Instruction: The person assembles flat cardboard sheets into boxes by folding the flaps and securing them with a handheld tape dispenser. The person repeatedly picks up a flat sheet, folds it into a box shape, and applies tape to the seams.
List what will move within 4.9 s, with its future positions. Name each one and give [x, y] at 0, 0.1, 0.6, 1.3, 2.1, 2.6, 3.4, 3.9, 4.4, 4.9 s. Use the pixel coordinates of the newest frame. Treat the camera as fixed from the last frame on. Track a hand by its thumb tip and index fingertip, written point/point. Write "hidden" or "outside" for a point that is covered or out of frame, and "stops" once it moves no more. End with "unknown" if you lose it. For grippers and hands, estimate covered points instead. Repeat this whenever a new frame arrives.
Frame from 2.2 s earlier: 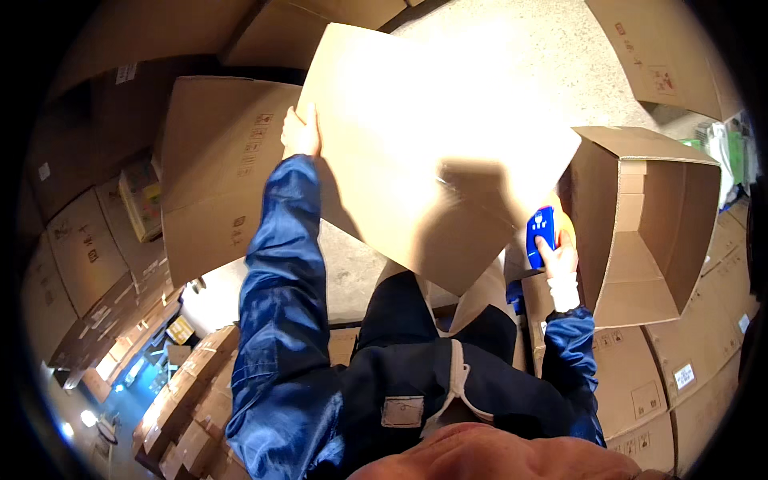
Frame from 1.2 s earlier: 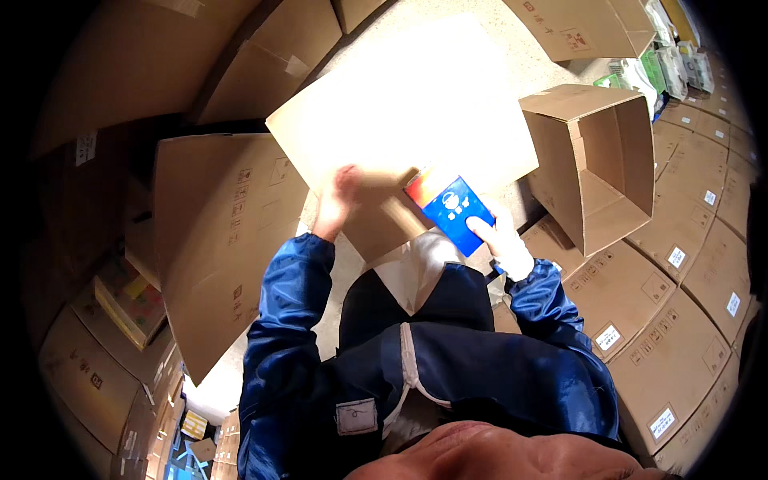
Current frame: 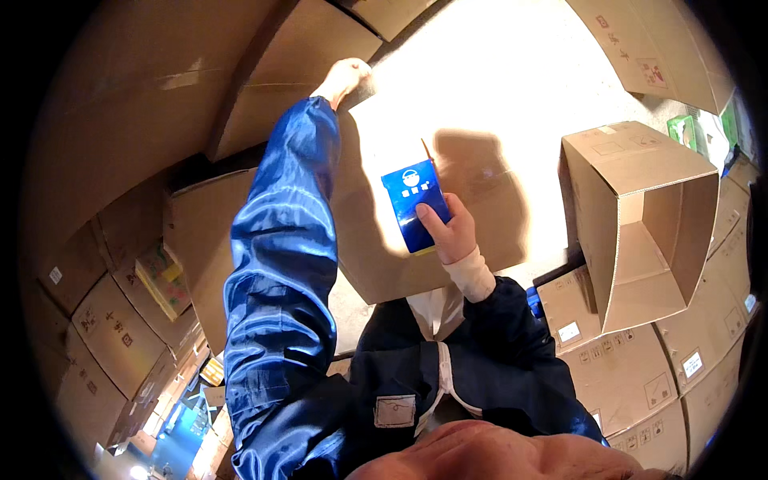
blue and orange tape dispenser: [416, 202] [414, 204] [419, 200] [466, 289] [447, 250] [506, 289] [524, 322] [527, 322] [525, 329] [492, 355]
brown cardboard box with red print: [432, 186] [434, 191] [412, 193] [423, 191] [413, 160] [450, 206] [472, 233] [485, 237] [498, 267] [531, 283]
left hand: [369, 73]/[370, 77] [376, 92]/[374, 88] [345, 99]/[344, 94] [338, 79]/[331, 74] [320, 66]/[313, 68] [418, 158]/[415, 139] [432, 190]/[411, 155] [412, 208]/[406, 195] [453, 319]/[451, 298] [591, 349]/[600, 328]
right hand: [421, 207]/[428, 205] [421, 208]/[427, 206] [428, 207]/[434, 203] [469, 296]/[476, 296] [433, 252]/[447, 250] [491, 283]/[496, 291] [513, 320]/[516, 326] [522, 322]/[525, 324] [519, 330]/[531, 323] [492, 354]/[493, 353]

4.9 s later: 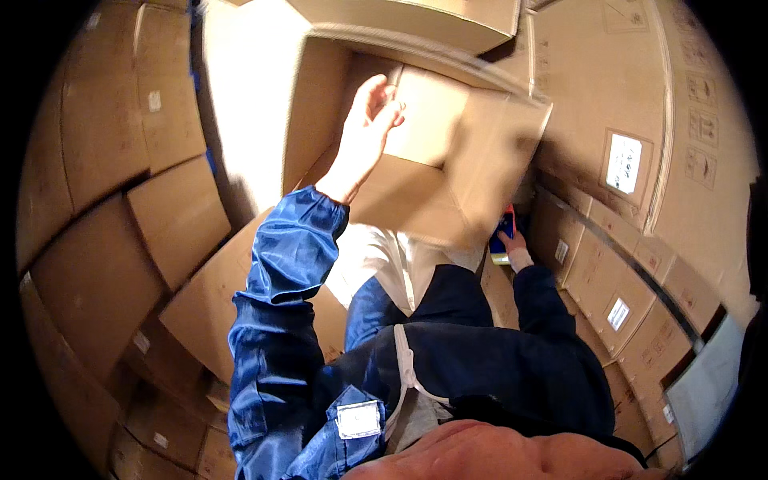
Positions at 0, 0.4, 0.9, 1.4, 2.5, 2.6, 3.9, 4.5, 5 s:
blue and orange tape dispenser: [504, 234] [511, 247] [506, 203] [436, 192] [340, 220] [342, 218] [296, 251] [305, 292] [315, 281]
brown cardboard box with red print: [414, 144] [430, 112] stops
brown cardboard box with red print: [228, 300] [228, 300] [228, 300] [232, 371] [309, 336] [309, 335] [307, 360] [306, 373] [299, 359]
left hand: [392, 105]/[385, 85] [327, 206]/[327, 196] [286, 285]/[277, 285] [253, 333]/[239, 336] [358, 352]/[350, 348] [357, 351]/[350, 347] [343, 359]/[336, 359] [339, 360]/[330, 359] [341, 347]/[328, 351]
right hand: [499, 232]/[507, 231] [507, 244]/[518, 242] [503, 211]/[515, 206] [431, 199]/[442, 185] [310, 221]/[314, 208] [313, 219]/[317, 207] [292, 260]/[283, 247] [306, 301]/[299, 286] [322, 288]/[309, 277]

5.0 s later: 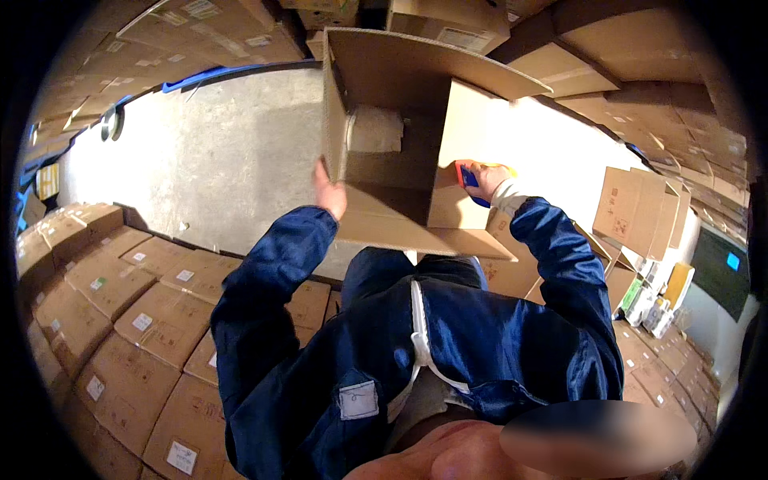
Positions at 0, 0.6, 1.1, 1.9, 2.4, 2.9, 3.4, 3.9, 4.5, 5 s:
blue and orange tape dispenser: [478, 181] [474, 183] [470, 185] [471, 194] [525, 79] [490, 88] [469, 112] [471, 111] [524, 160] [534, 152]
brown cardboard box with red print: [414, 150] [403, 141] [429, 135] [406, 158] [413, 148] [396, 155] [391, 163] [396, 147] [413, 146] [410, 139]
left hand: [339, 183]/[322, 156] [318, 119]/[302, 109] [355, 51]/[339, 51] [408, 185]/[361, 175] [410, 184]/[363, 177] [408, 189]/[364, 177] [258, 217]/[236, 215] [318, 129]/[306, 127] [331, 127]/[315, 115] [332, 130]/[317, 118]
right hand: [470, 188]/[478, 171] [475, 186]/[482, 173] [473, 191]/[482, 178] [476, 195]/[486, 188] [538, 96]/[536, 88] [496, 93]/[495, 94] [470, 119]/[475, 114] [473, 117]/[478, 114] [539, 157]/[531, 159] [545, 152]/[539, 157]

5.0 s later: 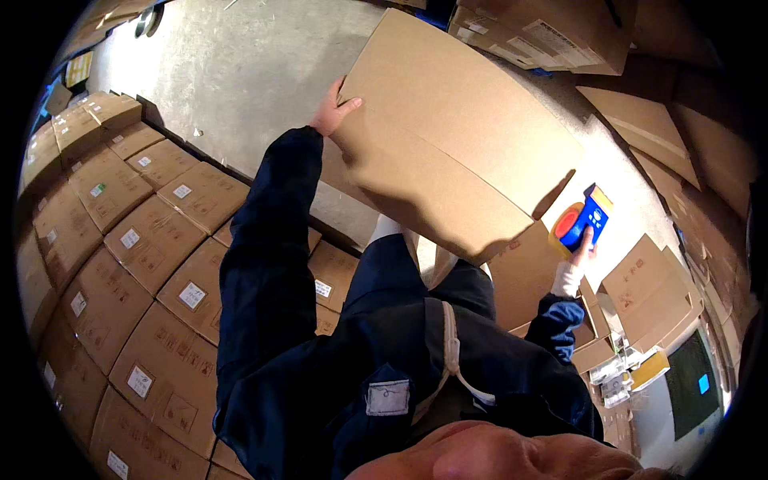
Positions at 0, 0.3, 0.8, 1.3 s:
blue and orange tape dispenser: [582, 221] [536, 204] [402, 151] [413, 150]
brown cardboard box with red print: [450, 144] [437, 145] [446, 133] [431, 130]
left hand: [361, 100]/[350, 77] [366, 101]/[353, 77] [367, 99]/[350, 77] [376, 118]/[389, 120]
right hand: [592, 230]/[584, 227] [540, 224]/[546, 209] [416, 161]/[426, 140] [422, 158]/[433, 143]

